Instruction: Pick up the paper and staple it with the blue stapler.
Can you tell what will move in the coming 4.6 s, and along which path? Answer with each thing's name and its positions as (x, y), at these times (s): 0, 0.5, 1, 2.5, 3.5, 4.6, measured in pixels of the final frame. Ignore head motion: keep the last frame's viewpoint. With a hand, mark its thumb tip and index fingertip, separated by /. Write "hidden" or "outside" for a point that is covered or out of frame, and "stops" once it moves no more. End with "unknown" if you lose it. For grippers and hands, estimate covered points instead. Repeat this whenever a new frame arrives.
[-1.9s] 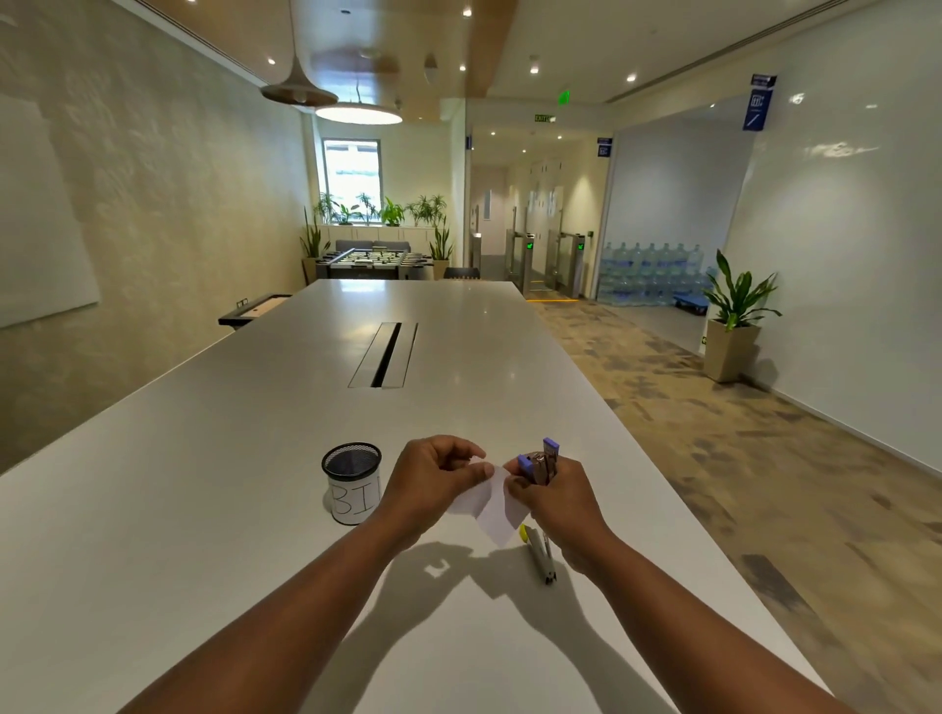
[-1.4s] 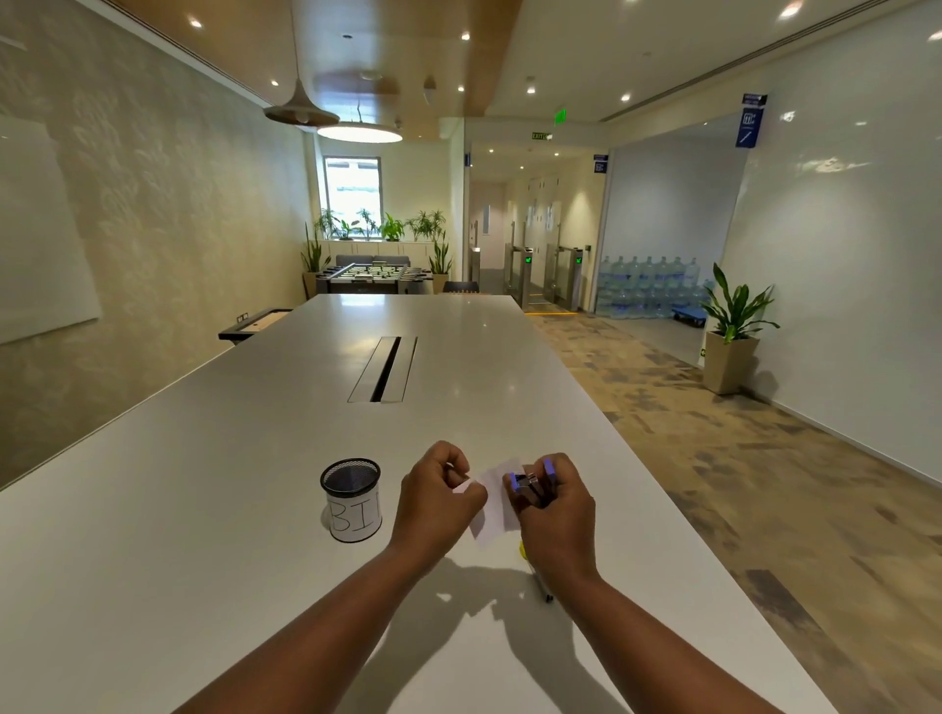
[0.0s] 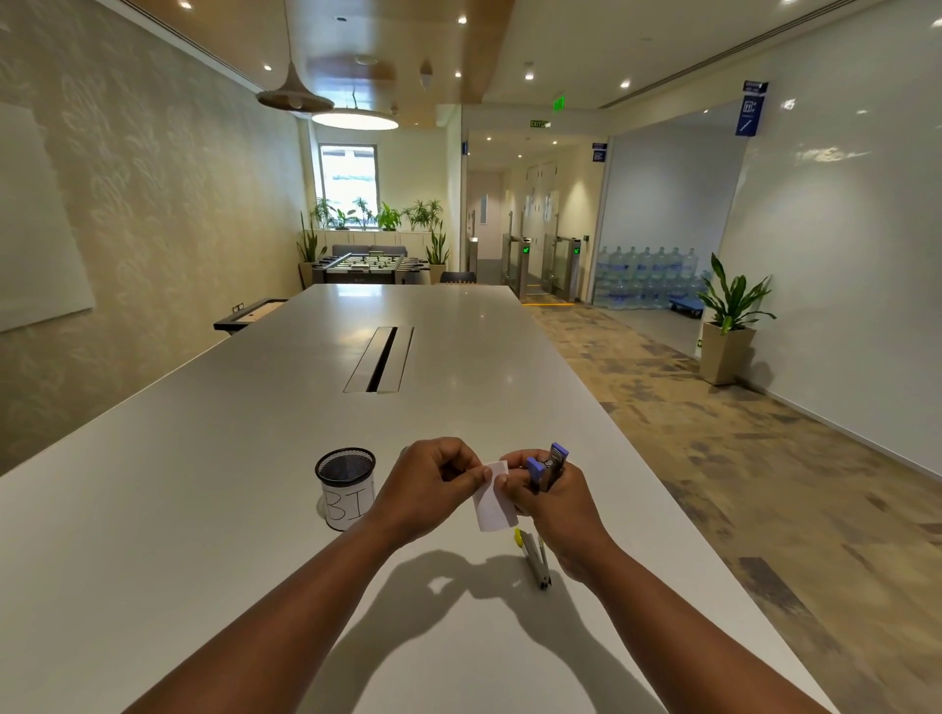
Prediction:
small white paper: (495, 498) (491, 499) (489, 502) (488, 497) (470, 477) (470, 467)
blue stapler: (546, 470) (548, 470) (544, 471) (546, 476) (533, 494) (490, 510)
left hand: (484, 470)/(477, 476) (488, 470)/(482, 474) (488, 472)/(483, 474) (473, 484)/(462, 509) (444, 457)/(441, 454) (453, 468)/(445, 448)
right hand: (503, 478)/(504, 467) (503, 473)/(496, 470) (502, 475)/(495, 473) (504, 478)/(501, 486) (497, 491)/(489, 501) (473, 476)/(471, 474)

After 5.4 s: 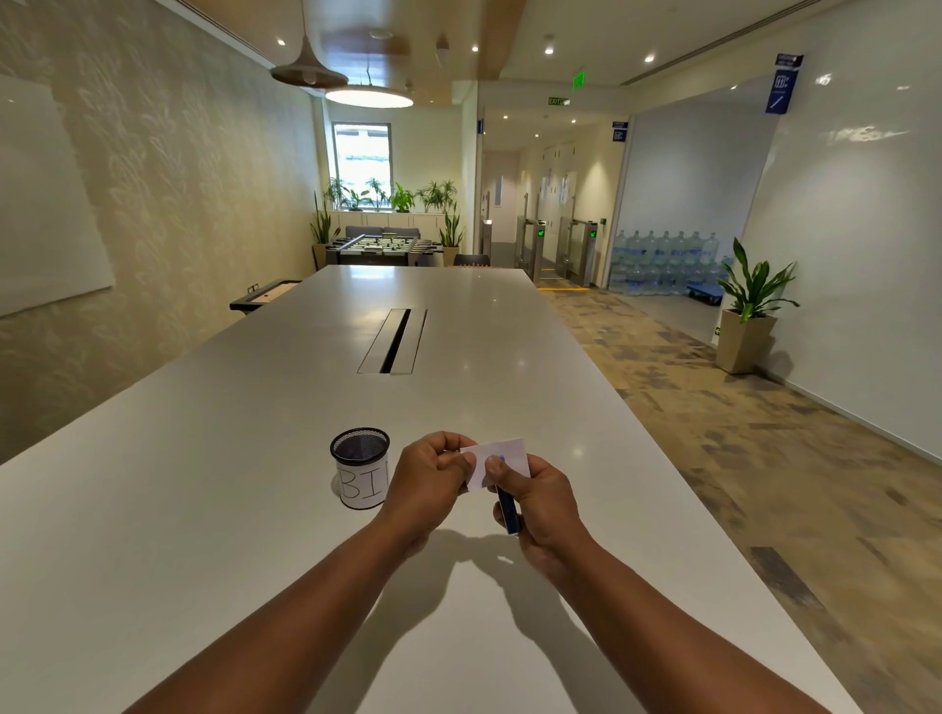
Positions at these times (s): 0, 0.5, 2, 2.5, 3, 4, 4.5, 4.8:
small white paper: (493, 461) (466, 448) (456, 454) (490, 444) (485, 445) (485, 442) (489, 443) (491, 450)
blue stapler: (505, 496) (499, 507) (481, 534) stops
left hand: (467, 453)/(474, 448) (438, 446)/(443, 441) (432, 452)/(434, 447) (460, 434)/(458, 433) (462, 442)/(457, 426) (470, 441)/(475, 442) (480, 449)/(473, 442) (485, 450)/(475, 448)
right hand: (488, 460)/(484, 463) (482, 493)/(489, 484) (479, 487)/(478, 442) (491, 457)/(491, 452) (507, 446)/(500, 436) (513, 443)/(496, 436) stops

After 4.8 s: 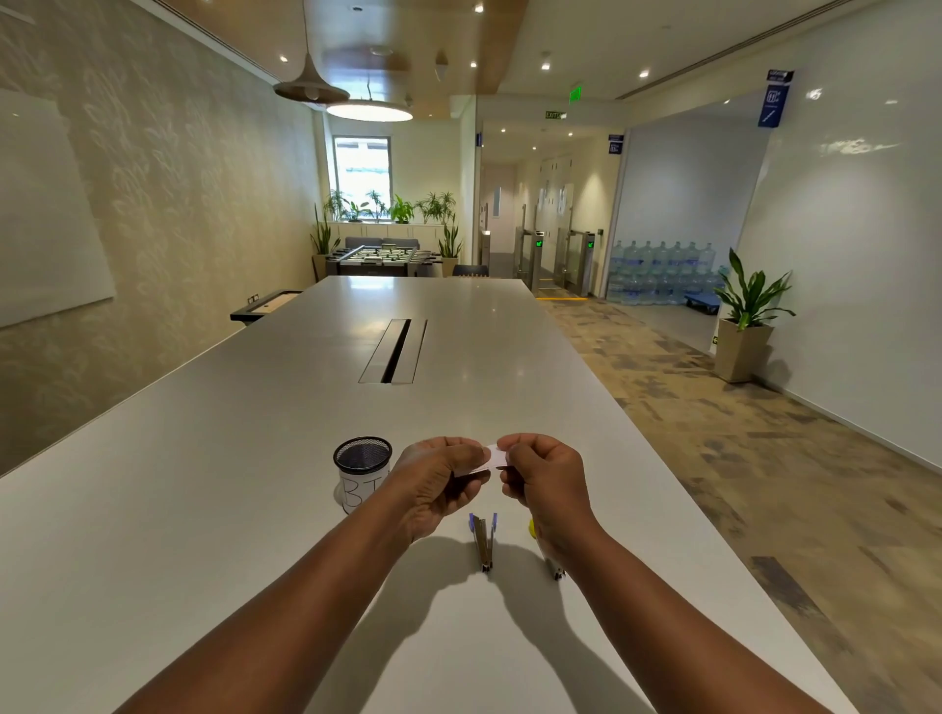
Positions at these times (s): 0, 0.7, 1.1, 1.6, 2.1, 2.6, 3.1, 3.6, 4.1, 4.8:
left hand: (487, 458)/(478, 455) (484, 457)/(476, 456) (479, 461)/(473, 457) (482, 468)/(475, 460) (485, 471)/(477, 461) (484, 470)/(477, 460) (459, 454)/(471, 458) (459, 448)/(469, 453) (454, 428)/(461, 434) (458, 436)/(463, 443)

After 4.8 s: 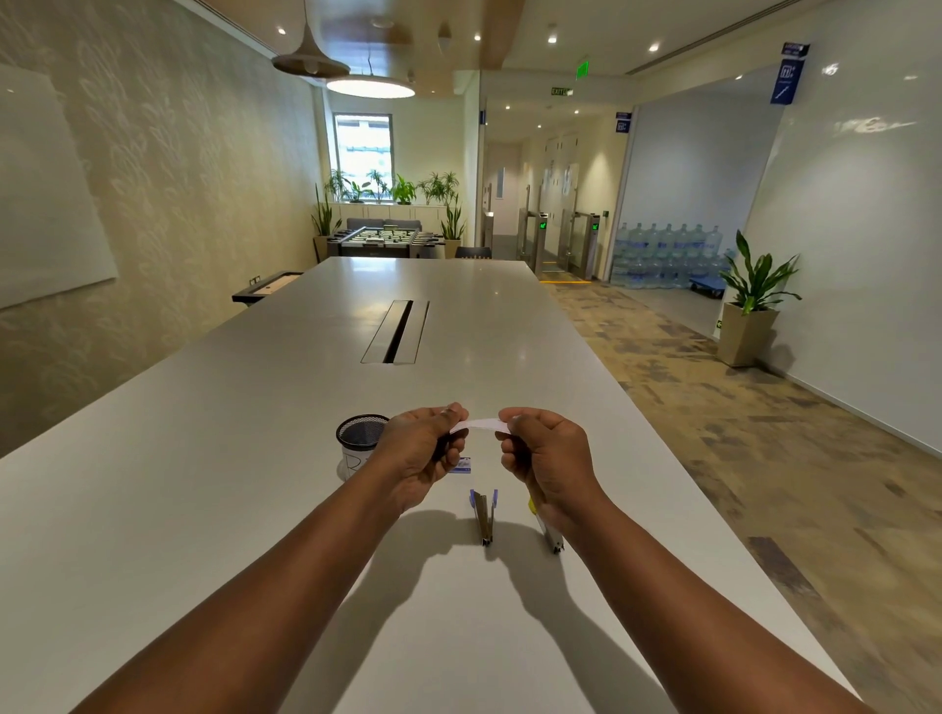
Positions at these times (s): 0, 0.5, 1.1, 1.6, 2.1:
small white paper: (481, 424) (483, 423) (463, 458) (402, 416) (367, 427)
left hand: (459, 412)/(464, 419) (459, 407)/(463, 410) (438, 456)/(435, 454) (361, 508)/(376, 506) (349, 501)/(363, 500)
right hand: (509, 425)/(498, 419) (514, 427)/(501, 420) (494, 461)/(488, 464) (429, 410)/(412, 410) (386, 420)/(384, 427)

